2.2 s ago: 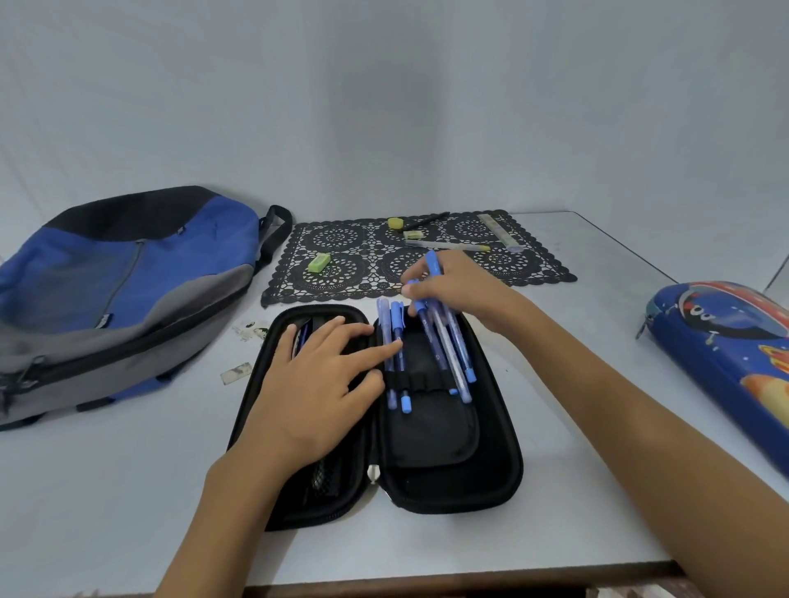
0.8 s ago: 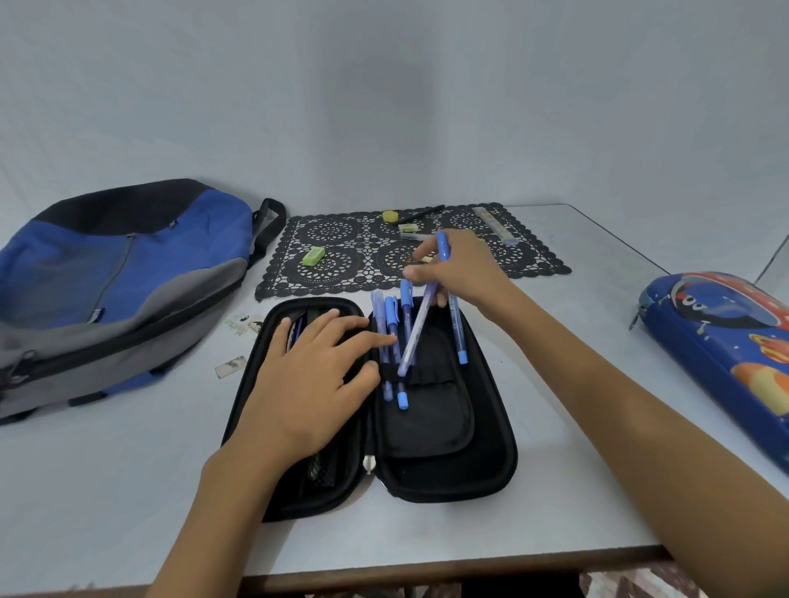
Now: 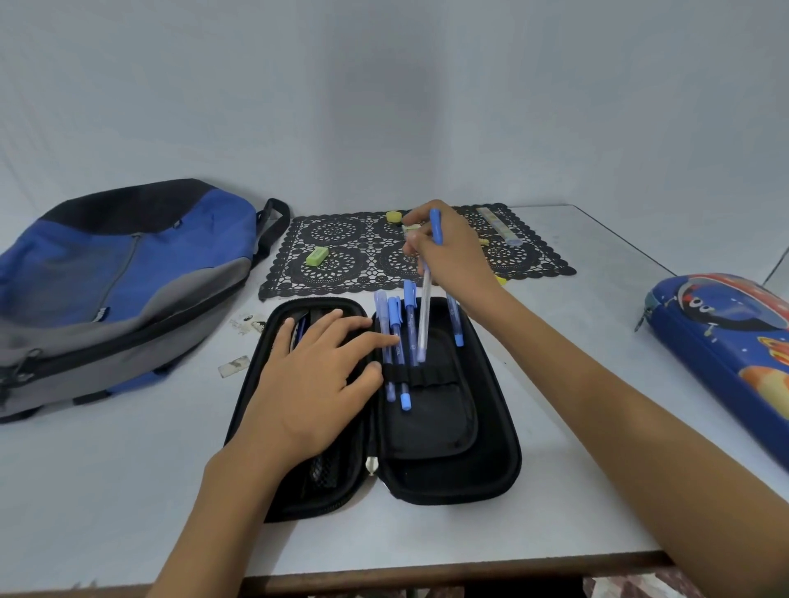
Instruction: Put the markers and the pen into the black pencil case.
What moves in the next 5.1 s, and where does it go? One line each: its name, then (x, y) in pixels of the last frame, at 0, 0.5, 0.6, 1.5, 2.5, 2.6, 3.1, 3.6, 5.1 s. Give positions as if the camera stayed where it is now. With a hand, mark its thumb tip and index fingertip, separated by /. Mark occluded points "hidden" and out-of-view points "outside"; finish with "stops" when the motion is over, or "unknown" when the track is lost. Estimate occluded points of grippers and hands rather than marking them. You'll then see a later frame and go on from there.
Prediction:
clear pen with pale cap: (425, 308) (422, 322) (423, 323) (428, 323) (425, 329) (425, 329) (425, 329) (428, 353) (432, 380)
blue capped pen: (448, 281) (437, 293) (439, 299) (445, 311) (440, 318) (440, 318) (443, 344) stops
right hand: (415, 232)/(405, 224) (392, 252)/(386, 255) (394, 261)/(390, 268) (401, 269)/(412, 290) (413, 251)/(421, 261) (421, 244)/(429, 267) (423, 257)/(418, 273) (413, 298)/(412, 294) (393, 298)/(390, 299)

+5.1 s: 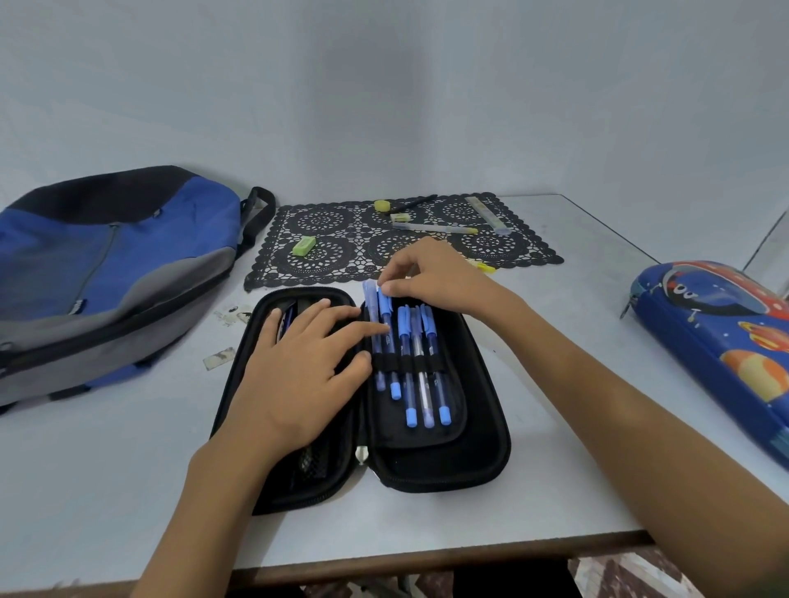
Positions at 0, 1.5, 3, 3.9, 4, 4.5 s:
patterned plastic ruler: (488, 215) (488, 215) (488, 215) (489, 232) (489, 236) (431, 253)
left hand: (365, 347)/(389, 316) (367, 348)/(371, 308) (399, 295)/(380, 266) (360, 307)/(383, 294) (358, 308)/(380, 291) (358, 313)/(379, 295)
right hand: (382, 287)/(379, 289) (368, 309)/(369, 308) (395, 276)/(389, 268) (485, 224)/(509, 235) (480, 229)/(507, 229) (430, 277)/(426, 226)

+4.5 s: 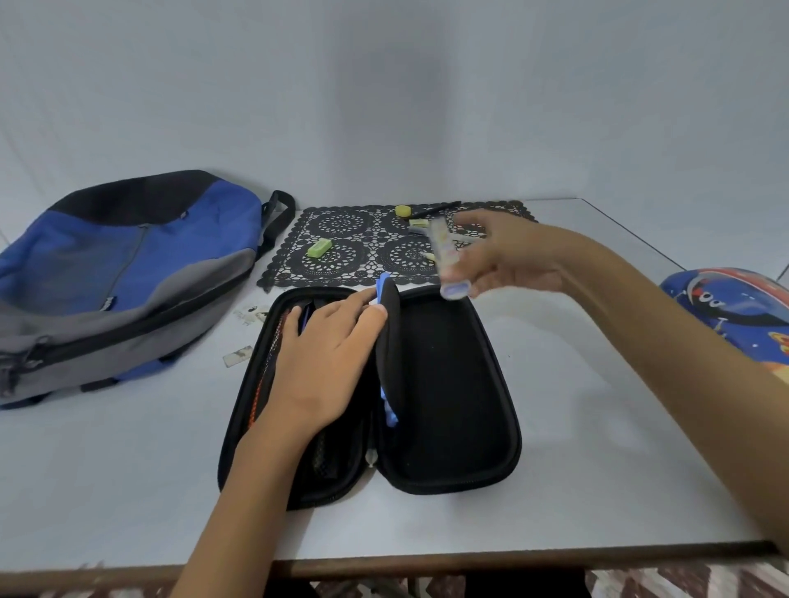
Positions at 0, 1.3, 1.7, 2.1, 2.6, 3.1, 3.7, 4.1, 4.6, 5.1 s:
patterned plastic ruler: (446, 256) (406, 394) stops
yellow pen: hidden (448, 263) (455, 231) (454, 216) (452, 199) (413, 213) (417, 157) (436, 134) (435, 249) (522, 287)
gray marker with yellow end: (447, 233) (447, 233) (447, 233) (424, 242) (425, 206) (416, 182) (401, 143) (409, 113) (429, 235) (516, 276)
black pen: (435, 208) (435, 208) (435, 208) (435, 208) (435, 208) (430, 206) (422, 202) (405, 162) (411, 237) (495, 276)
left hand: (373, 315)/(394, 297) (369, 319)/(380, 337) (371, 318)/(385, 323) (373, 312)/(389, 304) (375, 295)/(393, 296) (376, 295)/(398, 264) (393, 291)/(402, 267) (334, 235)/(364, 217) (369, 271)/(397, 250) (481, 326)/(457, 308)
right hand: (445, 280)/(443, 230) (450, 259)/(447, 251) (466, 235)/(474, 224) (455, 244)/(452, 226) (471, 217)/(470, 201) (432, 218)/(420, 206) (397, 161)/(408, 169) (396, 100)/(390, 139) (378, 240)/(382, 276) (480, 252)/(466, 269)

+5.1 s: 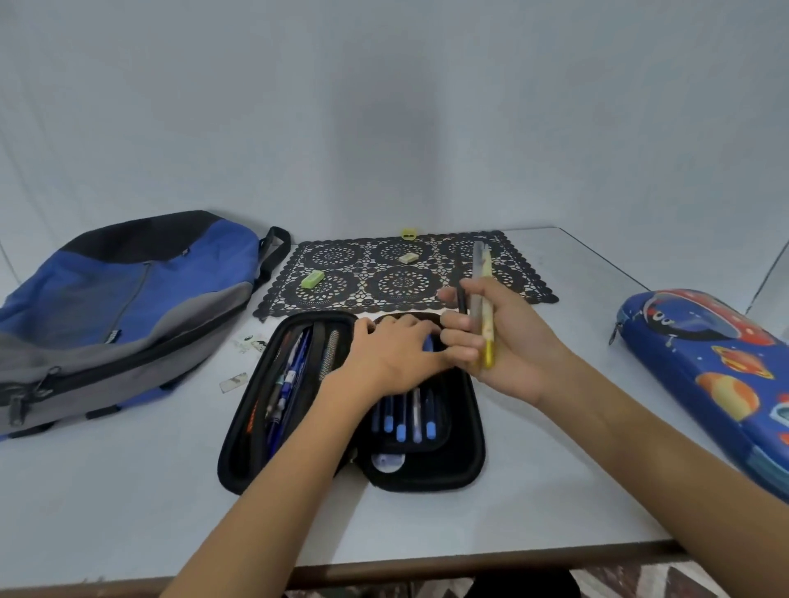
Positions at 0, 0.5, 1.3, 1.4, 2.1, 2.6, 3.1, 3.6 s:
yellow pen: (488, 311) (496, 334) (404, 417) stops
gray marker with yellow end: (476, 302) (483, 334) (386, 411) stops
black pen: (462, 302) (466, 334) hidden hidden hidden hidden hidden hidden
small pale eraser: (408, 258) (408, 258) (408, 258) (408, 258) (408, 258) (408, 258) (401, 251) (395, 312)
left hand: (459, 348)/(439, 332) (429, 320)/(438, 310) (372, 317)/(398, 303) (372, 316)/(398, 303) (373, 305)/(384, 284) (371, 306)/(383, 284) (372, 306)/(385, 285) (367, 309)/(384, 303)
right hand: (452, 281)/(439, 297) (455, 322)/(426, 317) (418, 359)/(392, 353) (401, 377)/(376, 355) (393, 339)/(385, 327) (416, 272)/(416, 256) (407, 249)/(403, 252) (404, 311)/(396, 307)

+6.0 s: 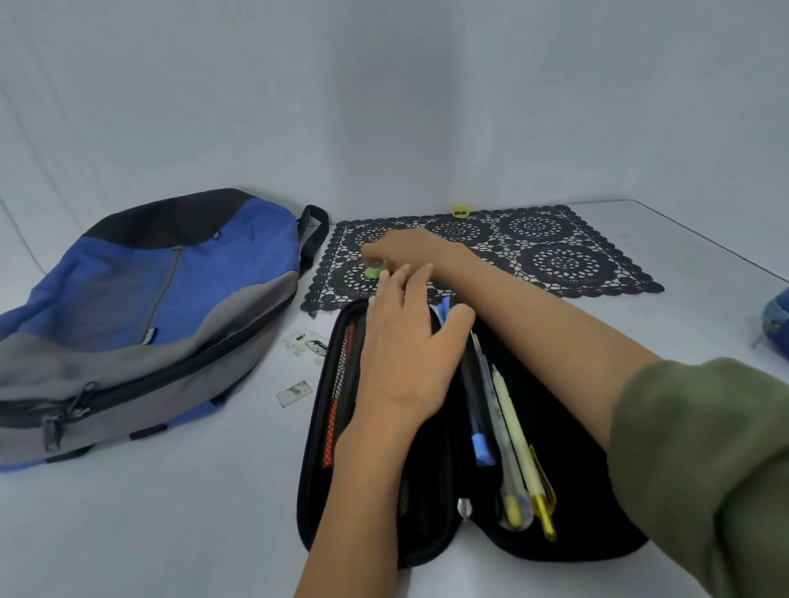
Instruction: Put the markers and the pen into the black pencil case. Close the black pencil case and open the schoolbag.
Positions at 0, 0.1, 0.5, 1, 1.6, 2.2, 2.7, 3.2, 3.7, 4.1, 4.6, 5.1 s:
black pencil case with cartoon lid: (466, 429) (466, 429) (466, 429) (466, 429) (466, 429) (466, 429) (466, 429) (466, 429) (466, 429) (466, 429) (454, 430) (478, 412)
green eraser: hidden (383, 264) (471, 293) (488, 329) (499, 325) stops
round yellow sharpener: (460, 211) (460, 211) (460, 211) (460, 211) (460, 211) (454, 210) (457, 214) (482, 267) (511, 346) hidden hidden hidden
left hand: (461, 306)/(435, 258) (463, 306)/(438, 262) (457, 305)/(441, 285) (454, 307)/(442, 289) (456, 308)/(446, 291) (466, 312)/(445, 281) (464, 312)/(442, 276) (454, 323)/(446, 329) (493, 309)/(466, 330) (568, 397)/(512, 331) (390, 391)/(355, 364) (428, 363)/(409, 342)

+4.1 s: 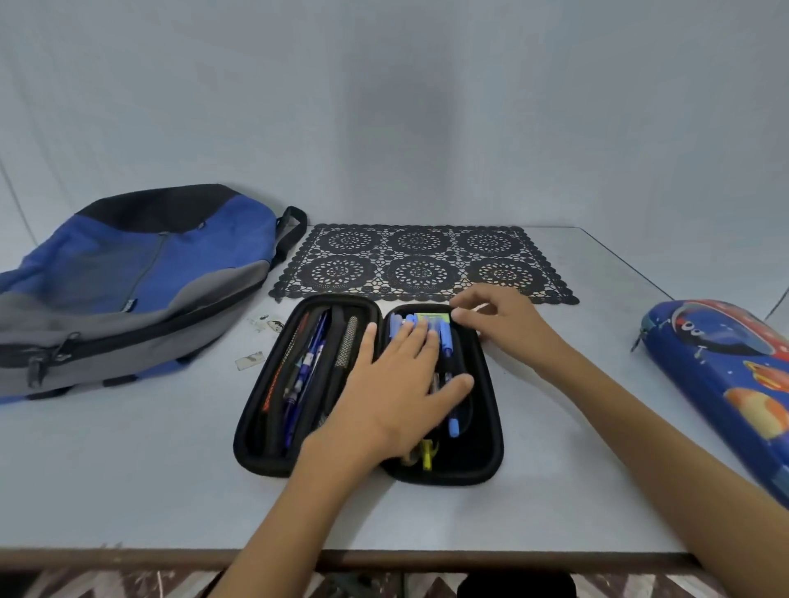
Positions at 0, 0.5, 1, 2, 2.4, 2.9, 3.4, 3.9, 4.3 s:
black pencil case with cartoon lid: (370, 390) (372, 390) (393, 377) (419, 347) (401, 343) (395, 348) stops
left hand: (466, 371)/(437, 321) (327, 358)/(304, 338) (360, 338)/(352, 324) (404, 383)/(416, 314) (349, 365)/(347, 303) (354, 365)/(334, 304) (292, 339)/(338, 316) (303, 336)/(331, 322) (301, 334)/(325, 326)
right hand: (454, 311)/(449, 307) (447, 304)/(442, 300) (476, 292)/(482, 317) (493, 317)/(456, 309) (450, 324)/(439, 303) (363, 310)/(355, 304) (361, 319)/(351, 305) (367, 336)/(347, 307) (339, 341)/(344, 299)

